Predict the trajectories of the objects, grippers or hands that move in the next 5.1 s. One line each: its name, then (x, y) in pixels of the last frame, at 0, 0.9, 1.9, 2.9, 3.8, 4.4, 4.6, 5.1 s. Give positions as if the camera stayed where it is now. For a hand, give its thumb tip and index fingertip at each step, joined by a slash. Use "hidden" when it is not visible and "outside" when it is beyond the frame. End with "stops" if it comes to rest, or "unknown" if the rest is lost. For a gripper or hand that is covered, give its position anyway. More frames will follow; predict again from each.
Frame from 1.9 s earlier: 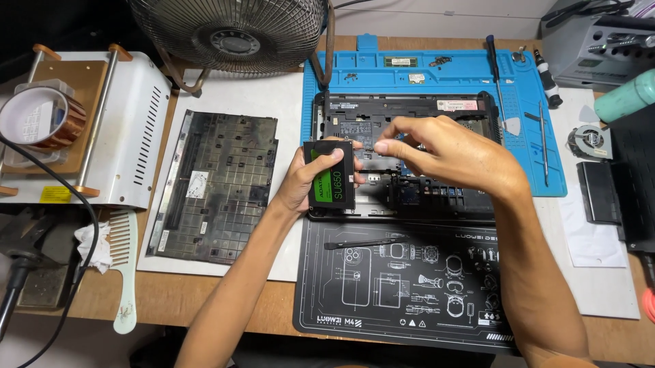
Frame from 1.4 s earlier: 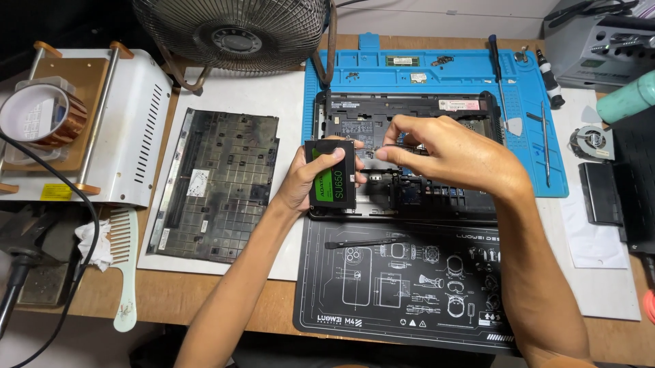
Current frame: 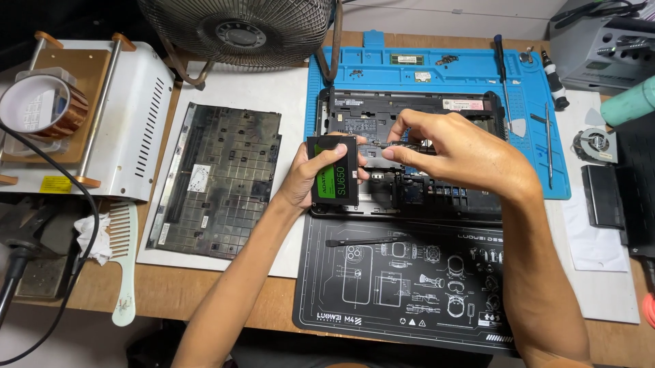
black SSD with green label: (334, 171) (343, 165) (345, 171) (330, 146) (323, 124) stops
black precision screwdriver with spiral grip: (407, 146) (408, 141) (406, 143) (404, 141) (396, 148) (394, 150) (396, 152) (393, 156)
left hand: (347, 149)/(363, 138) (349, 146)/(359, 137) (358, 147)/(359, 146) (333, 137)/(331, 103) (326, 133)/(323, 118) stops
right hand: (393, 153)/(397, 149) (398, 153)/(397, 139) (390, 149)/(387, 147) (390, 147)/(386, 140) (384, 156)/(378, 145) (381, 159)/(375, 150) (379, 157)/(378, 159) (378, 145)/(386, 172)

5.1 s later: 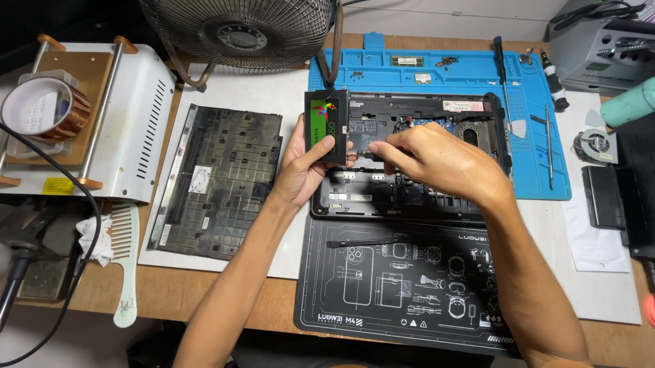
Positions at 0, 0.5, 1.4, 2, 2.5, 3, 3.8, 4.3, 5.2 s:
right hand: (379, 147)/(386, 173) (382, 157)/(389, 164) (381, 172)/(384, 151) (372, 162)/(381, 158) (376, 151)/(384, 166) (378, 149)/(388, 174) (380, 150)/(387, 166) (378, 160)/(384, 166) (380, 149)/(391, 175)

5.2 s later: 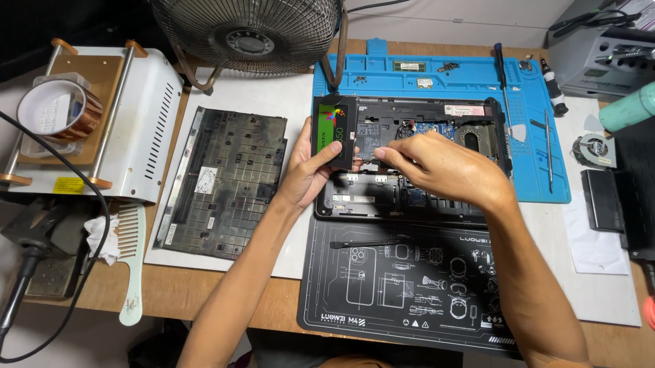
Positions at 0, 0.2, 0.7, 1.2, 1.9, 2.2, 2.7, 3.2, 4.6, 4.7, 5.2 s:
black precision screwdriver with spiral grip: (396, 164) (395, 163) (399, 162) (398, 164) (399, 162) (400, 162) (403, 157) (401, 153) (397, 153) (396, 152) (404, 149)
right hand: (384, 151)/(395, 176) (382, 152)/(392, 178) (383, 152)/(391, 178) (383, 151)/(387, 171) (382, 173)/(386, 158) (382, 167)/(384, 160) (386, 163)/(389, 161) (381, 159)/(380, 155) (387, 162)/(382, 154) (386, 163)/(381, 155) (393, 158)/(389, 150)

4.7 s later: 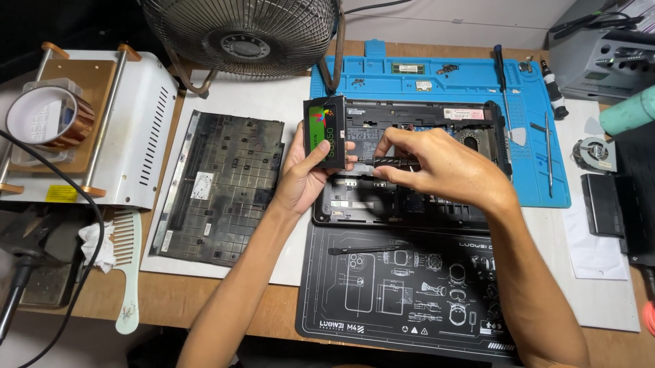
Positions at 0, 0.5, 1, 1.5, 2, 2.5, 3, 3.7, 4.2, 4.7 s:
black SSD with green label: (324, 133) (325, 133) (326, 134) (326, 133) (325, 133) (326, 134) (326, 135) (338, 147) stops
left hand: (327, 143)/(324, 120) (328, 143)/(324, 121) (328, 142)/(325, 120) (328, 143)/(324, 119) (328, 144)/(324, 120) (329, 144)/(324, 120) (330, 144)/(325, 121) (346, 154)/(336, 115) (348, 153)/(349, 146) (349, 154)/(349, 152)

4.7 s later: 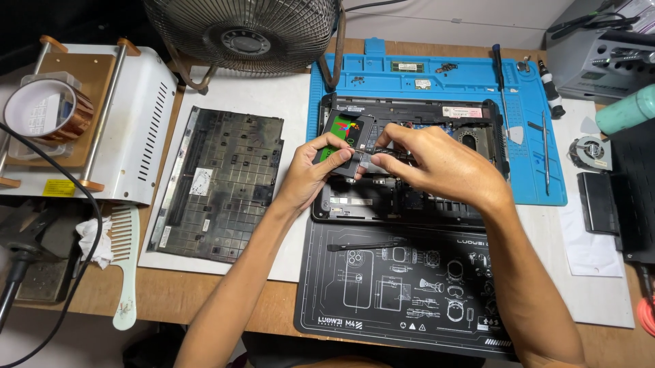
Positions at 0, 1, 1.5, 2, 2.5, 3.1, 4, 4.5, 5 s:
black SSD with green label: (343, 144) (345, 144) (331, 134) (331, 135) (330, 137) (334, 140) (352, 157) (355, 162) (354, 163)
black precision screwdriver with spiral grip: (397, 155) (386, 152) (379, 136) (385, 150) (382, 152) (386, 151) (403, 129) (398, 134) (396, 135)
left hand: (348, 150)/(349, 148) (343, 143)/(348, 142) (332, 140)/(328, 115) (336, 145)/(331, 124) (338, 148)/(332, 126) (340, 151)/(336, 127) (356, 158)/(357, 142) (358, 170)/(358, 154) (357, 170)/(358, 157)
right hand: (382, 159)/(379, 157) (375, 154)/(369, 150) (376, 150)/(375, 140) (367, 156)/(360, 148) (371, 161)/(366, 154) (373, 159)/(364, 146) (384, 141)/(371, 126) (386, 147)/(374, 133) (385, 149)/(373, 133)

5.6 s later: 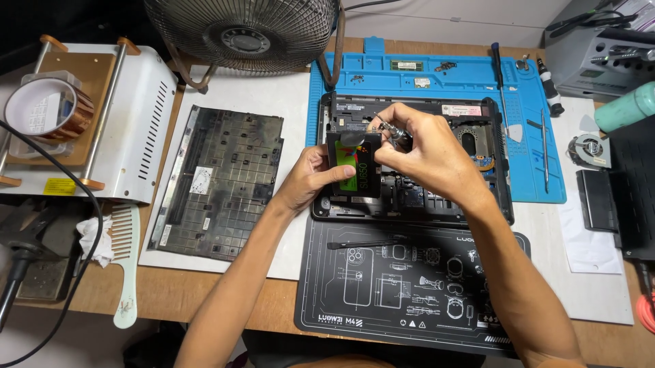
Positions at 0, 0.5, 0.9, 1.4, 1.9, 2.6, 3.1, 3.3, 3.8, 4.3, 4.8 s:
black SSD with green label: (353, 164) (352, 164) (362, 179) (351, 180) (341, 142) (336, 150) (333, 145) (333, 146) (335, 147) (337, 147) (345, 157)
black precision screwdriver with spiral grip: (397, 134) (399, 134) (404, 141) (397, 165) (396, 142) (395, 144) (389, 148) (387, 148) (387, 149) (386, 147) (391, 145)
left hand: (356, 171)/(356, 158) (357, 169)/(358, 156) (369, 195)/(374, 177) (363, 180)/(357, 173) (346, 161)/(348, 138) (346, 160)/(345, 131) (343, 157)/(342, 130) (343, 157)/(343, 131) (346, 158)/(345, 132) (351, 162)/(352, 140) (358, 170)/(359, 142)
right hand: (384, 150)/(371, 132) (383, 148)/(372, 129) (374, 165)/(364, 136) (381, 183)/(373, 167) (373, 154)/(374, 151) (381, 159)/(369, 153) (379, 163)/(369, 154) (379, 164)/(368, 155) (379, 164)/(371, 157) (376, 157)/(362, 146) (378, 162)/(363, 146)

